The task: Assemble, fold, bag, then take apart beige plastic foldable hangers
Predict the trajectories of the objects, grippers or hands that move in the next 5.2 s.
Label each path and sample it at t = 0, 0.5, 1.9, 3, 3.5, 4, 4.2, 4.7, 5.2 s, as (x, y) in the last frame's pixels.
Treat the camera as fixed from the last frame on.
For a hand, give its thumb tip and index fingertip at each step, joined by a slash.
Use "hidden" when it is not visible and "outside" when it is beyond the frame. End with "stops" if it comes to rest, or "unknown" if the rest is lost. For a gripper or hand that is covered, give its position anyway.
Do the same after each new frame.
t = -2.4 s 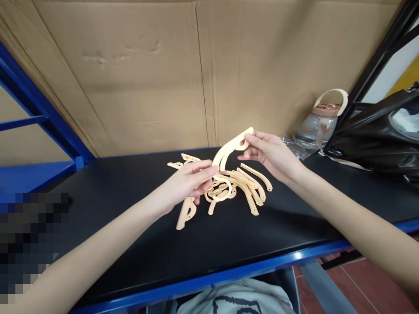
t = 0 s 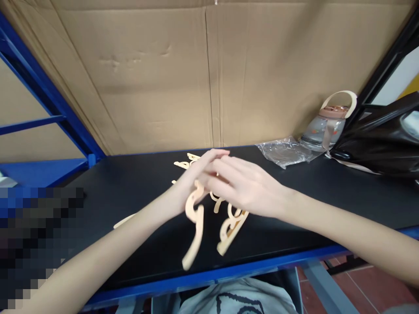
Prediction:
beige foldable hanger: (226, 209) (263, 214) (223, 180) (216, 157) (219, 170) (221, 176) (222, 176) (250, 161) (238, 150)
right hand: (213, 181)/(206, 183) (233, 164)/(229, 167) (237, 170)/(230, 171) (226, 157)/(220, 144) (229, 165)/(224, 167) (231, 167)/(231, 171) (236, 170)/(232, 173) (249, 142)/(242, 157) (252, 143)/(247, 143)

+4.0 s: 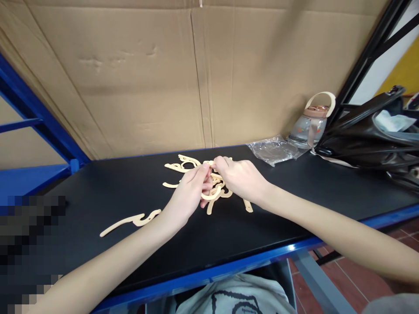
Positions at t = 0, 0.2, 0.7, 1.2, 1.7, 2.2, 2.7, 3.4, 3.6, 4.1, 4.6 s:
beige foldable hanger: (212, 177) (213, 177) (240, 161) (226, 151) (212, 164) (209, 170) (214, 174) (239, 174) hidden hidden hidden
beige foldable hanger: (184, 164) (184, 164) (184, 164) (184, 164) (184, 164) (184, 164) (184, 164) (184, 164) (183, 163) (211, 157) (203, 153)
left hand: (214, 164)/(208, 183) (214, 165)/(208, 183) (203, 163)/(199, 177) (218, 163)/(219, 168) (204, 171)/(202, 170) (212, 168)/(212, 174) (216, 170)/(216, 183) (187, 170)/(190, 170) (185, 170)/(183, 176) (202, 171)/(213, 178) (182, 152)/(188, 156)
right hand: (222, 167)/(222, 171) (226, 170)/(223, 173) (237, 142)/(231, 157) (240, 143)/(236, 143) (235, 149)/(231, 149) (225, 169)/(219, 167) (226, 178)/(223, 180) (224, 163)/(220, 153) (225, 162)/(221, 155) (225, 153)/(226, 142) (233, 158)/(230, 157)

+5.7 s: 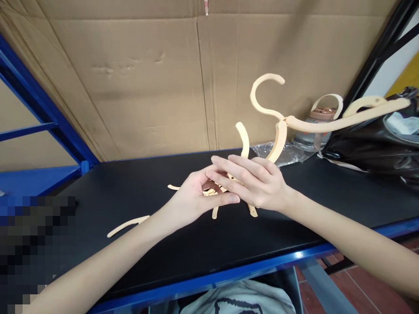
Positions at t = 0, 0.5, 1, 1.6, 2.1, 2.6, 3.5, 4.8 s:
beige foldable hanger: hidden hidden hidden hidden (302, 152) (294, 177) (223, 157) (217, 170)
left hand: (241, 198)/(237, 183) (229, 175)/(224, 168) (202, 152)/(218, 166) (227, 171)/(234, 187) (209, 176)/(208, 174) (235, 187)/(243, 187) (228, 155)/(223, 179) (220, 169)/(223, 165)
right hand: (225, 181)/(212, 174) (228, 170)/(218, 154) (231, 168)/(228, 163) (230, 169)/(230, 174) (238, 155)/(243, 156) (307, 179)/(294, 137) (233, 154)/(223, 141) (227, 165)/(222, 153)

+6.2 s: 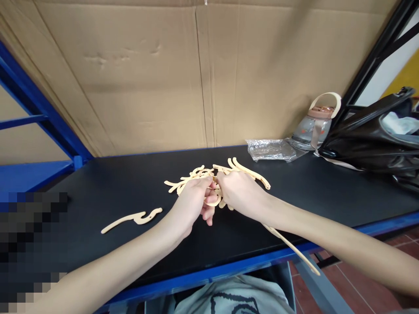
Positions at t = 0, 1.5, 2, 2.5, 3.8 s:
beige foldable hanger: (219, 190) (212, 178) (247, 155) (247, 173) hidden
pile of beige hanger parts: (219, 179) (219, 179) (219, 179) (219, 179) (213, 185)
left hand: (214, 180)/(214, 192) (214, 173)/(216, 180) (190, 157)/(194, 158) (199, 182)/(198, 176) (181, 163)/(177, 152)
right hand: (222, 189)/(219, 190) (221, 171)/(219, 176) (247, 148)/(242, 144) (232, 160)/(231, 157) (229, 174)/(227, 174)

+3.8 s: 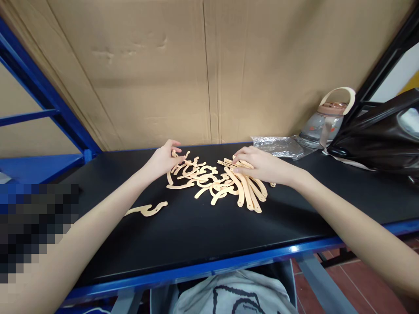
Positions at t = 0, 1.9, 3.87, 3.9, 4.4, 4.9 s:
beige hanger end piece: (142, 209) (142, 209) (142, 209) (190, 216) hidden hidden
pile of beige hanger parts: (218, 181) (213, 171) (217, 174) (219, 174) (204, 170) (199, 175)
left hand: (186, 158)/(182, 147) (152, 174)/(153, 170) (217, 174)/(212, 152) (217, 174)/(212, 152) (235, 182)/(225, 153) (180, 148)/(184, 145)
right hand: (234, 170)/(232, 170) (251, 199)/(241, 165) (226, 152)/(225, 149) (226, 153)/(226, 151) (224, 147)/(218, 145) (219, 197)/(210, 158)

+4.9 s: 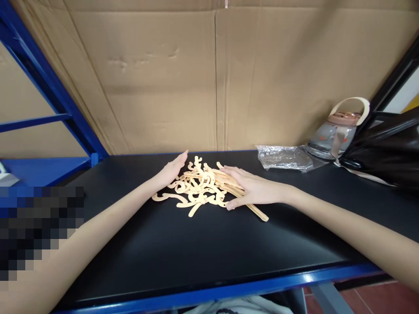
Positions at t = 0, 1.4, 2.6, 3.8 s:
pile of beige hanger parts: (206, 186) (218, 196) (208, 179) (180, 175)
clear plastic bag: (287, 158) (287, 158) (297, 170) (332, 178)
left hand: (186, 155)/(190, 151) (251, 230)/(253, 186) (222, 185)/(215, 182) (208, 182)/(219, 174)

